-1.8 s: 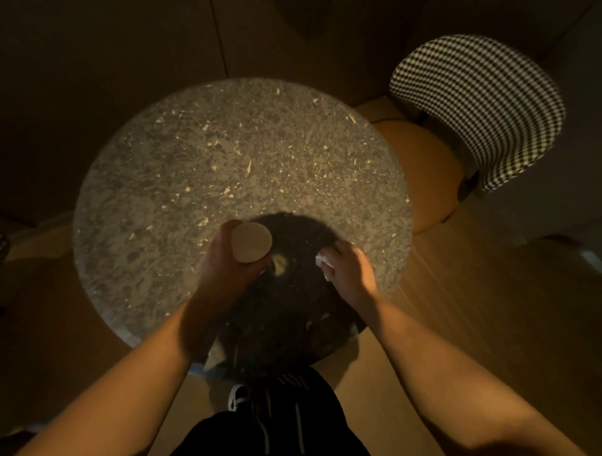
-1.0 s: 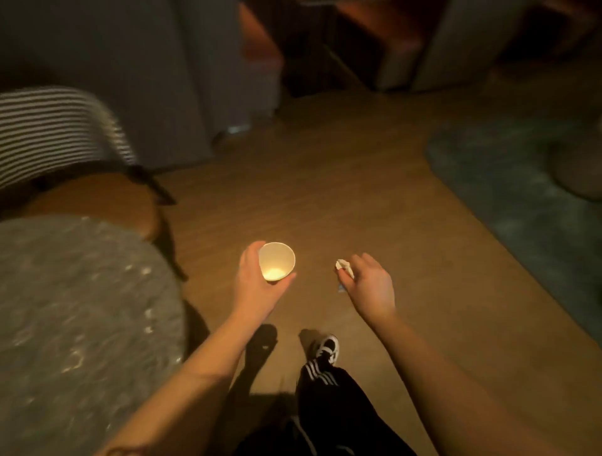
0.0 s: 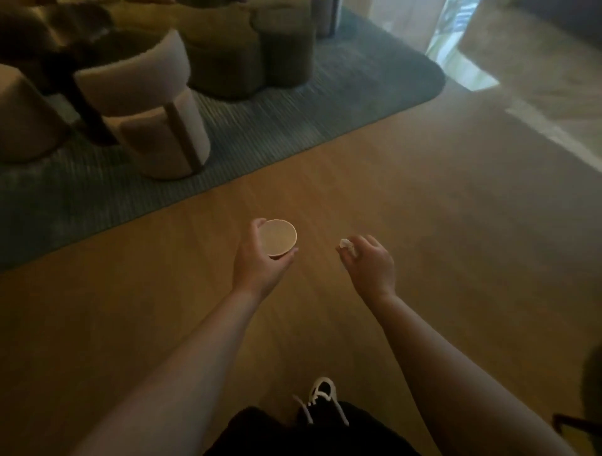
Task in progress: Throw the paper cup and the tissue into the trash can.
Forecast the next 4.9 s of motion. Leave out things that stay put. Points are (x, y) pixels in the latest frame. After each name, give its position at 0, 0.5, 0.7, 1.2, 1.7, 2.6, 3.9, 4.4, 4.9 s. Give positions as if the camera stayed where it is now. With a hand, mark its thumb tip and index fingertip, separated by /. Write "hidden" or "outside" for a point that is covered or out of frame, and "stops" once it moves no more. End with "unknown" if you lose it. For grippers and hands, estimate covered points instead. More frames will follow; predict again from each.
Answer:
red paper cup: (277, 238) (336, 138) (336, 92) (359, 32) outside outside outside outside outside
small crumpled white tissue: (346, 246) (383, 156) (377, 110) (395, 43) outside outside outside outside outside
left hand: (298, 249)/(268, 220) (350, 145)/(329, 126) (347, 98)/(330, 82) (367, 37)/(355, 25) outside outside outside outside outside
right hand: (341, 246)/(347, 248) (379, 156)/(382, 160) (373, 108)/(376, 113) (393, 41)/(395, 48) outside outside outside outside outside

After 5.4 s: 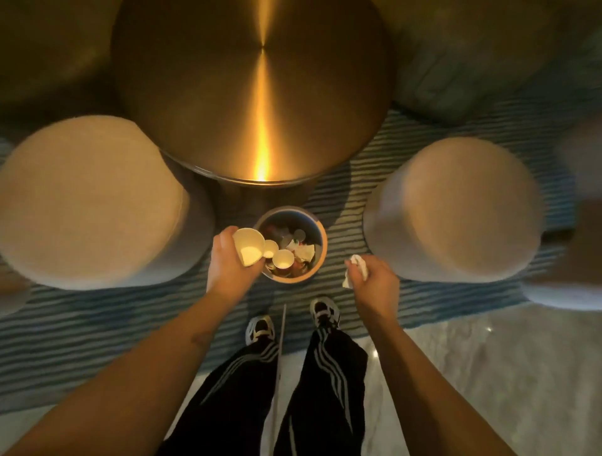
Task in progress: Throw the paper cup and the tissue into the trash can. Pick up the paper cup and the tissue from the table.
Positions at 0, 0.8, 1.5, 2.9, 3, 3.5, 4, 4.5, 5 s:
red paper cup: (248, 246) (277, 219) hidden hidden hidden hidden hidden hidden hidden
small crumpled white tissue: (357, 268) (312, 229) hidden hidden hidden hidden hidden hidden hidden
left hand: (265, 260)/(236, 228) (281, 246)/(250, 238) (146, 338)/(90, 347) outside outside outside outside outside outside
right hand: (350, 262)/(352, 266) (307, 225)/(311, 222) (226, 280)/(218, 247) outside outside outside outside outside outside

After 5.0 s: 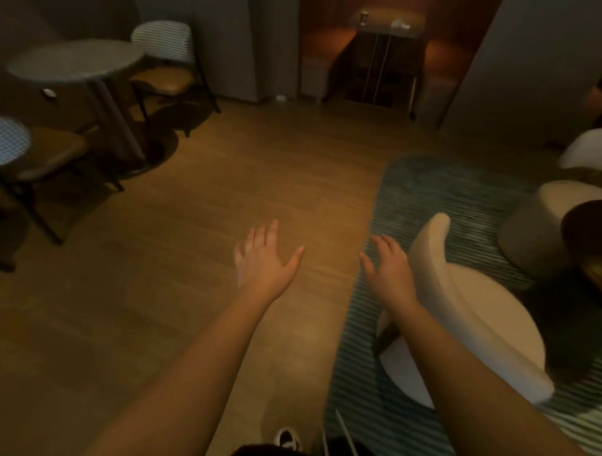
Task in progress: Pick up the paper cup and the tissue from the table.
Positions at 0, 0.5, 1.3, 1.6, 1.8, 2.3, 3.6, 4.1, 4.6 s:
red paper cup: (363, 18) (363, 18) (363, 18) (363, 18) (363, 18) (363, 18) (376, 19) (379, 18) (386, 17)
crumpled translucent wrapper: (397, 23) (397, 23) (397, 23) (397, 23) (397, 23) (397, 23) (397, 23) (388, 31) (403, 26)
left hand: (299, 245)/(273, 219) (321, 128)/(307, 115) (336, 44)/(327, 40) (345, 33)/(337, 29) (352, 30)/(346, 26) (364, 9)/(357, 6) (379, 16)/(375, 13) (383, 17)/(379, 12) (391, 15)/(387, 11)
right hand: (362, 252)/(372, 237) (352, 140)/(359, 135) (358, 54)/(364, 52) (366, 41)/(371, 40) (371, 36)/(376, 35) (382, 15)/(386, 13) (391, 20)/(395, 18) (388, 27)/(389, 25) (401, 20)/(404, 20)

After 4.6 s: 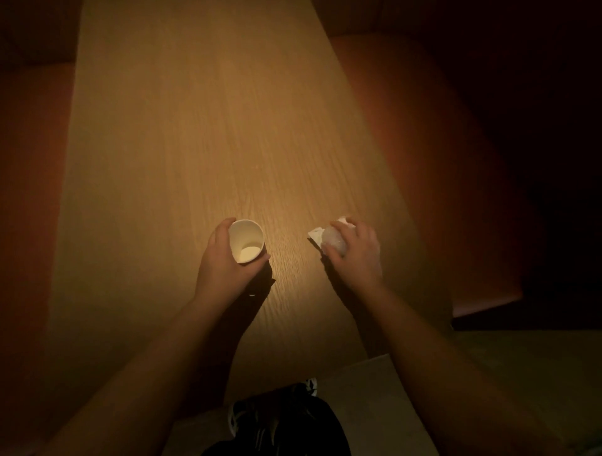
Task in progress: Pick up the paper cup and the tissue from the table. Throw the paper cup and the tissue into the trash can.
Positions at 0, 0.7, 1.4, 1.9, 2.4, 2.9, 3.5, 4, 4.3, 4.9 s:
red paper cup: (245, 242) (246, 240) (351, 299) outside hidden hidden hidden hidden hidden hidden
crumpled translucent wrapper: (334, 239) (310, 241) (424, 348) outside hidden hidden hidden hidden hidden hidden
white tissue: (318, 235) (302, 237) (413, 328) outside hidden hidden hidden hidden hidden hidden
left hand: (270, 255)/(235, 218) (269, 252)/(235, 216) (364, 335)/(354, 273) outside unknown
right hand: (325, 241)/(332, 220) (305, 241)/(309, 231) (424, 356)/(428, 347) outside unknown

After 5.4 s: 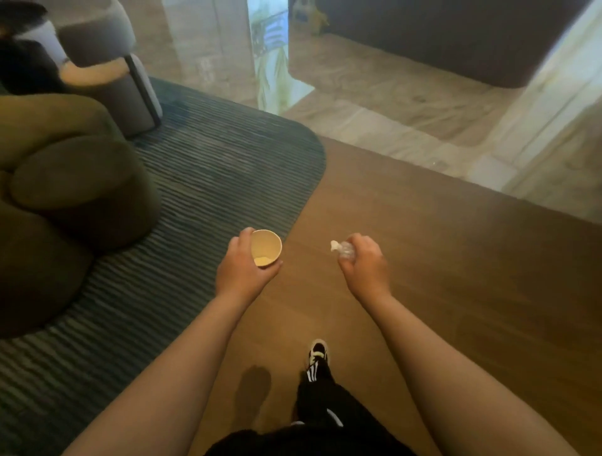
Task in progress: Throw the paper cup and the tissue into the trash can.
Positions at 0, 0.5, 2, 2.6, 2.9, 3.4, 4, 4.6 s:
red paper cup: (264, 247) (274, 114) outside outside outside outside outside (64, 4)
crumpled translucent wrapper: (346, 250) (329, 113) outside outside outside outside outside (49, 0)
white tissue: (335, 245) (322, 112) outside outside outside outside outside (51, 2)
left hand: (282, 260)/(255, 230) (286, 120)/(264, 104) outside outside outside outside outside (62, 1)/(64, 6)
right hand: (342, 251)/(344, 248) (327, 113)/(327, 112) outside outside outside outside outside (51, 1)/(50, 2)

